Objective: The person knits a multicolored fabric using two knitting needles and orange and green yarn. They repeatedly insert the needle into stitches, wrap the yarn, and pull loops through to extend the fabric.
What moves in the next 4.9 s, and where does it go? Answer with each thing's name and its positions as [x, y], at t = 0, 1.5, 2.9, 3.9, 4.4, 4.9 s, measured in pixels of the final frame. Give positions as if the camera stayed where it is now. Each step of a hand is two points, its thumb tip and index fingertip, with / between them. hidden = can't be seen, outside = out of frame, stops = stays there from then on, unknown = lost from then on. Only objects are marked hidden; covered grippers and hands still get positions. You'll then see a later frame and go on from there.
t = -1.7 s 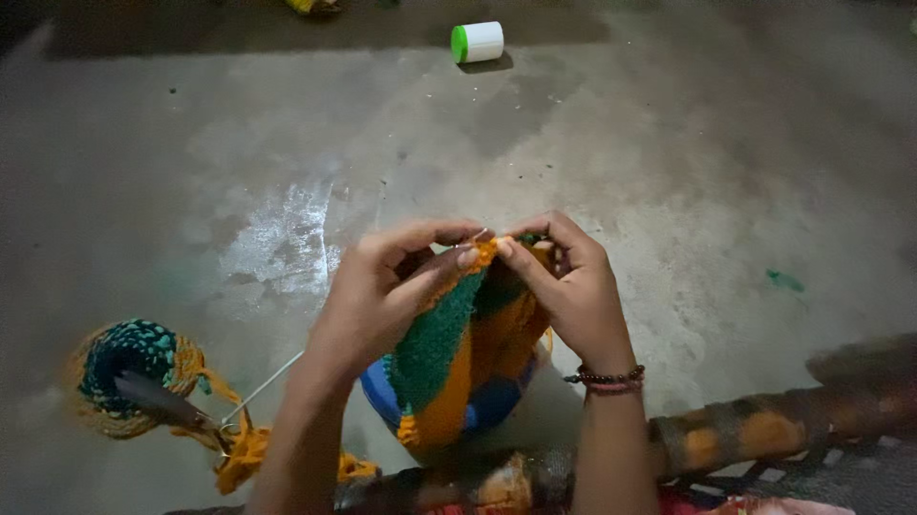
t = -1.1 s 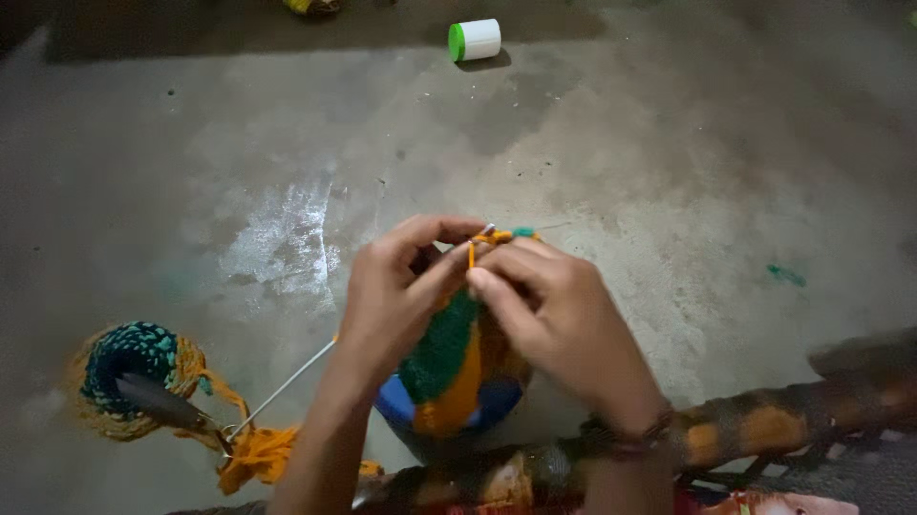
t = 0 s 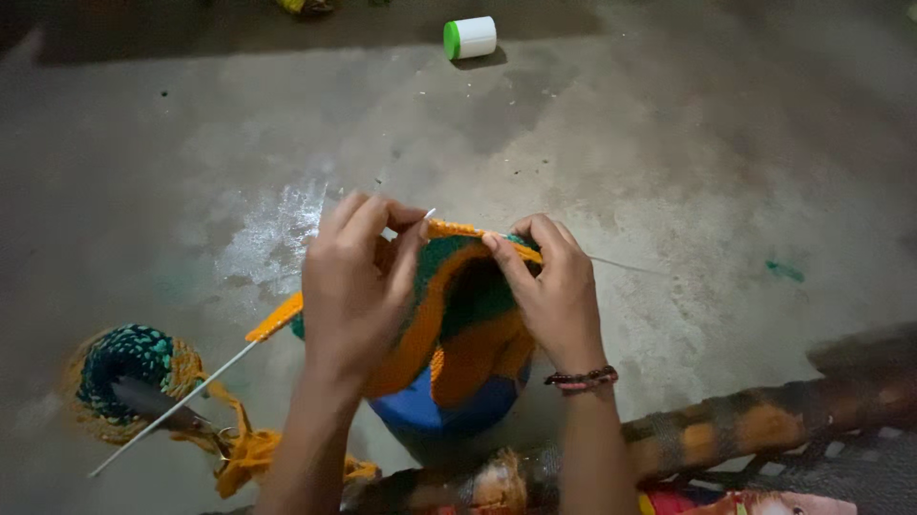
orange and green knitted fabric: [447, 308] [455, 318] [458, 326] [453, 312] [468, 309] [461, 309]
long silver knitting needle: [272, 333] [307, 322] [344, 339] [283, 318] [346, 323] [317, 320]
long silver knitting needle: [542, 250] [548, 241] [504, 232] [538, 253] [541, 254] [541, 240]
left hand: [422, 227]/[412, 222] [423, 247]/[429, 232] [442, 249]/[449, 226] [421, 237]/[414, 227] [445, 245]/[451, 217] [430, 232]/[433, 212]
right hand: [489, 238]/[511, 247] [505, 244]/[512, 246] [484, 257]/[483, 258] [481, 245]/[513, 254] [490, 234]/[511, 260] [506, 224]/[515, 241]

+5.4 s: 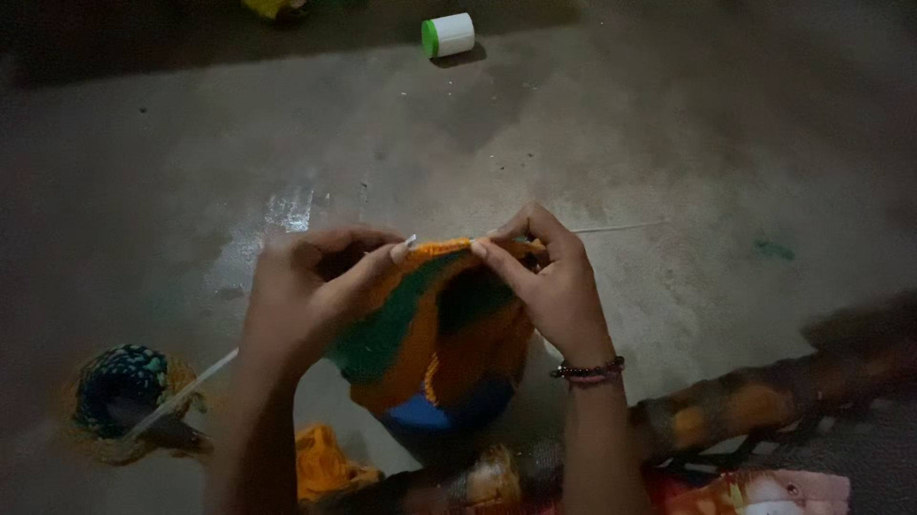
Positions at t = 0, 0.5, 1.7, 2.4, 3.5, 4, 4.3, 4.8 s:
orange and green knitted fabric: [434, 323] [443, 337] [454, 349] [445, 303] [457, 314] [446, 320] [447, 319] [463, 253]
long silver knitting needle: [275, 326] [321, 350] [327, 358] [295, 313] [338, 333] [297, 331] [266, 334] hidden
long silver knitting needle: [537, 236] [494, 248] [505, 256] [530, 251] [530, 231] [538, 235] [552, 222] hidden
left hand: [400, 254]/[396, 240] [416, 270]/[423, 244] [417, 273]/[440, 252] [411, 232]/[416, 196] [419, 244]/[422, 229] [408, 250]/[409, 236] [404, 287]/[417, 260] [426, 253]/[433, 236]
right hand: [478, 246]/[495, 248] [465, 252]/[476, 249] [465, 262]/[483, 260] [472, 229]/[496, 251] [495, 222]/[506, 229] [489, 243]/[507, 245] [481, 252]/[506, 248] [481, 243]/[491, 214]

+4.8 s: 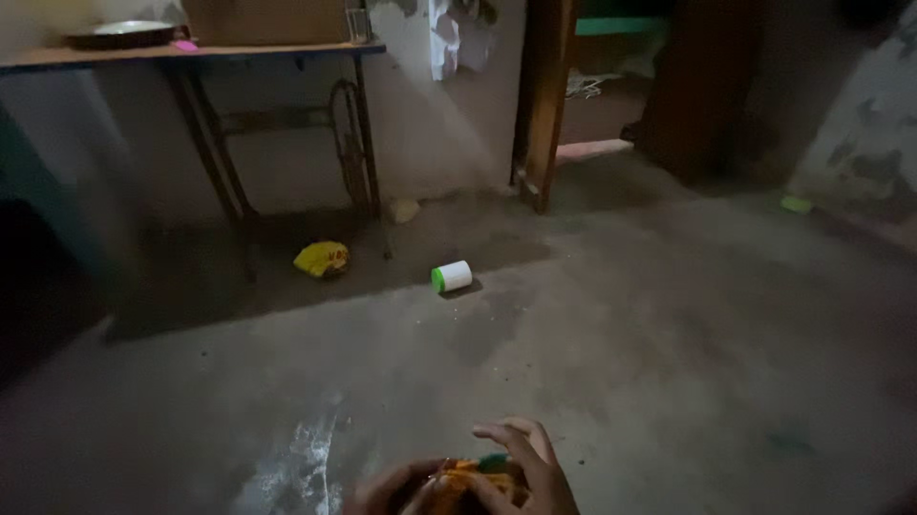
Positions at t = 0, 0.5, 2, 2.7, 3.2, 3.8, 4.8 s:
orange and green knitted fabric: [466, 484] [496, 484] outside outside outside outside outside
long silver knitting needle: hidden hidden [530, 491] [519, 483] [513, 476] [522, 465] [503, 474]
left hand: [432, 485]/[438, 465] [437, 491]/[446, 476] [429, 493]/[429, 452] [431, 473]/[418, 456] [436, 485]/[440, 458] [416, 487]/[417, 474] [440, 497]/[449, 474]
right hand: [479, 475]/[485, 446] [416, 494]/[428, 489] [465, 476]/[491, 490] [471, 462]/[497, 494] [478, 457]/[490, 484] [478, 474]/[492, 469] [488, 475]/[487, 485]

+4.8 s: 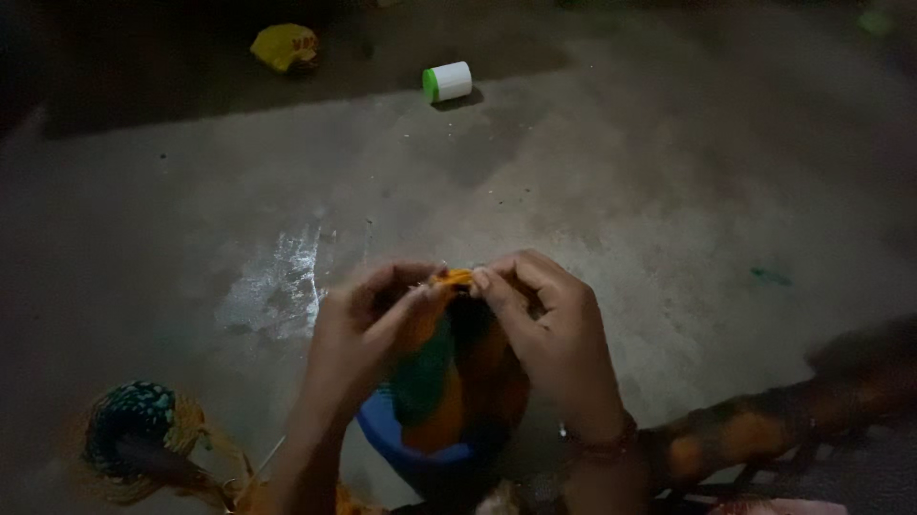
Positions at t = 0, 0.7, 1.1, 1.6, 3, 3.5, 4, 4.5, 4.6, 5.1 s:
orange and green knitted fabric: [451, 365] [446, 397] [458, 369] [447, 379] [453, 344] [449, 345] [442, 353] [447, 369] [448, 369] [445, 386]
long silver knitting needle: [341, 375] [354, 384] [342, 384] [318, 388] [333, 372] [321, 360] [293, 366] [327, 376] [337, 375] [349, 378]
long silver knitting needle: [499, 275] [505, 277] [508, 279] [518, 288] [519, 288] [521, 277] [535, 275] [493, 285] [486, 278] [494, 287]
left hand: [426, 295]/[436, 274] [463, 318]/[469, 298] [439, 305]/[449, 285] [411, 301]/[421, 293] [421, 293]/[424, 252] [398, 281]/[401, 272] [400, 290]/[402, 277] [428, 308]/[441, 282] [429, 295]/[437, 275] [445, 311]/[454, 283]
right hand: [482, 273]/[478, 285] [458, 284]/[467, 306] [490, 285]/[494, 273] [471, 293]/[501, 305] [476, 271]/[496, 296] [484, 269]/[494, 273] [480, 284]/[493, 281] [472, 290]/[477, 289] [470, 287]/[476, 263] [433, 312]/[439, 321]

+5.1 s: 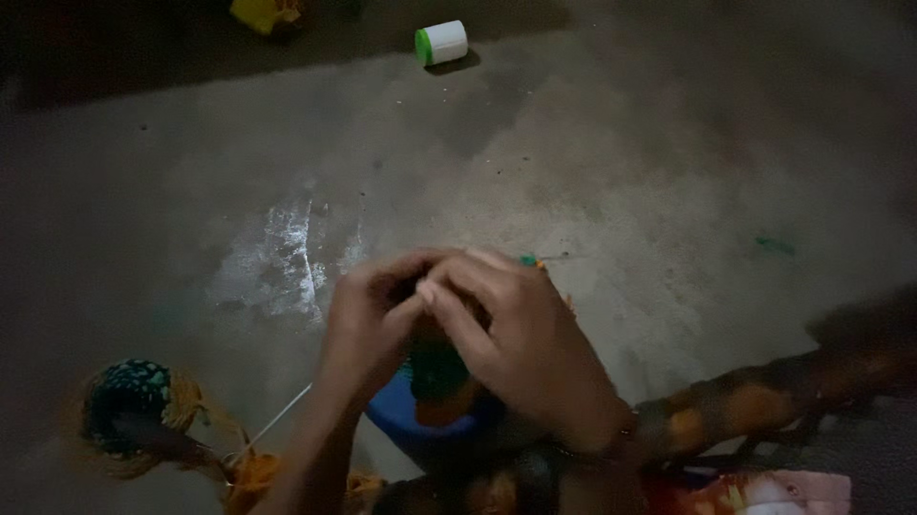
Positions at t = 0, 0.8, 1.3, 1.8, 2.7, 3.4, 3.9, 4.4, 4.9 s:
orange and green knitted fabric: [444, 365] [452, 358] [443, 325] [450, 322] [438, 334] [442, 349] [438, 362] [451, 355] [437, 327]
long silver knitting needle: [344, 358] [322, 362] [305, 332] [329, 349] [273, 328] [332, 353] [342, 360] [330, 366] [272, 347]
long silver knitting needle: [494, 262] [514, 258] [518, 259] [521, 258] [542, 253] [476, 245] [498, 250] [496, 264] [531, 260]
left hand: [443, 287]/[452, 259] [410, 271]/[427, 264] [413, 257]/[416, 216] [418, 257]/[417, 241] [401, 277]/[407, 260] [418, 252]/[423, 236] [445, 274]/[451, 262] [411, 270]/[437, 261] [397, 247]/[388, 246]
right hand: [430, 289]/[436, 298] [466, 269]/[505, 275] [467, 248]/[498, 268] [480, 237]/[502, 261] [481, 272]/[488, 263] [466, 272]/[473, 245] [438, 294]/[440, 284] [469, 271]/[479, 272] [461, 257]/[501, 268]

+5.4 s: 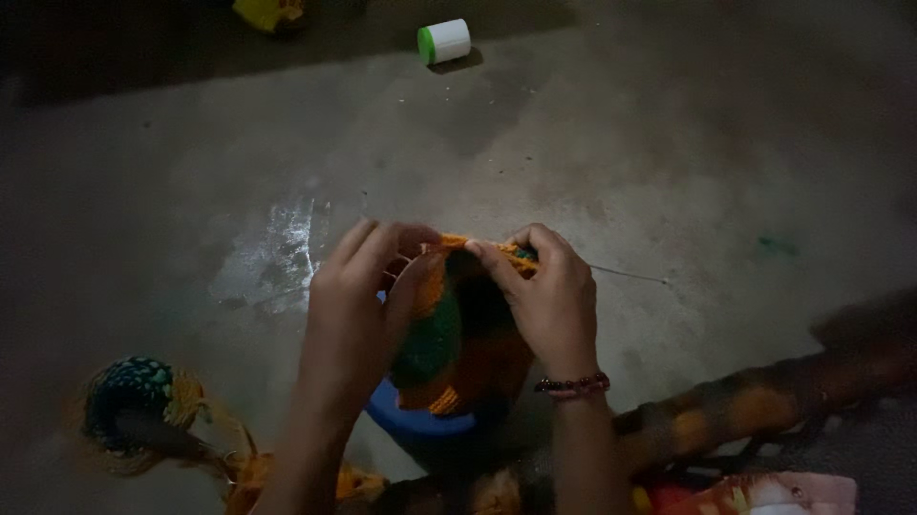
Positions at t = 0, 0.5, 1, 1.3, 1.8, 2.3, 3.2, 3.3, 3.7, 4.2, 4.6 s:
orange and green knitted fabric: [456, 329] [459, 319] [448, 322] [442, 329] [447, 335] [451, 337] [463, 351] [459, 351] [449, 327] [459, 330] [461, 324]
long silver knitting needle: [337, 346] [344, 346] [304, 343] [280, 333] [291, 330] [334, 347] [336, 352] [334, 352] [280, 338] [343, 349] [331, 343]
long silver knitting needle: [545, 256] [528, 251] [532, 247] [548, 244] [535, 248] [488, 241] [516, 259] [515, 259] [538, 262] stops
left hand: [432, 258]/[430, 236] [418, 251]/[421, 251] [396, 257]/[401, 249] [399, 269]/[401, 261] [407, 295]/[431, 265] [421, 264]/[430, 248] [439, 291]/[462, 272] [433, 287]/[453, 273] [400, 248]/[401, 245] [430, 263]/[434, 247] [413, 272]/[422, 252]
right hand: [472, 247]/[509, 268] [485, 238]/[506, 266] [483, 247]/[499, 254] [483, 255]/[502, 256] [485, 265]/[503, 264] [481, 268]/[485, 257] [491, 269]/[501, 263] [489, 270]/[510, 274] [481, 257]/[516, 281] [482, 253]/[515, 277] [499, 248]/[525, 277]

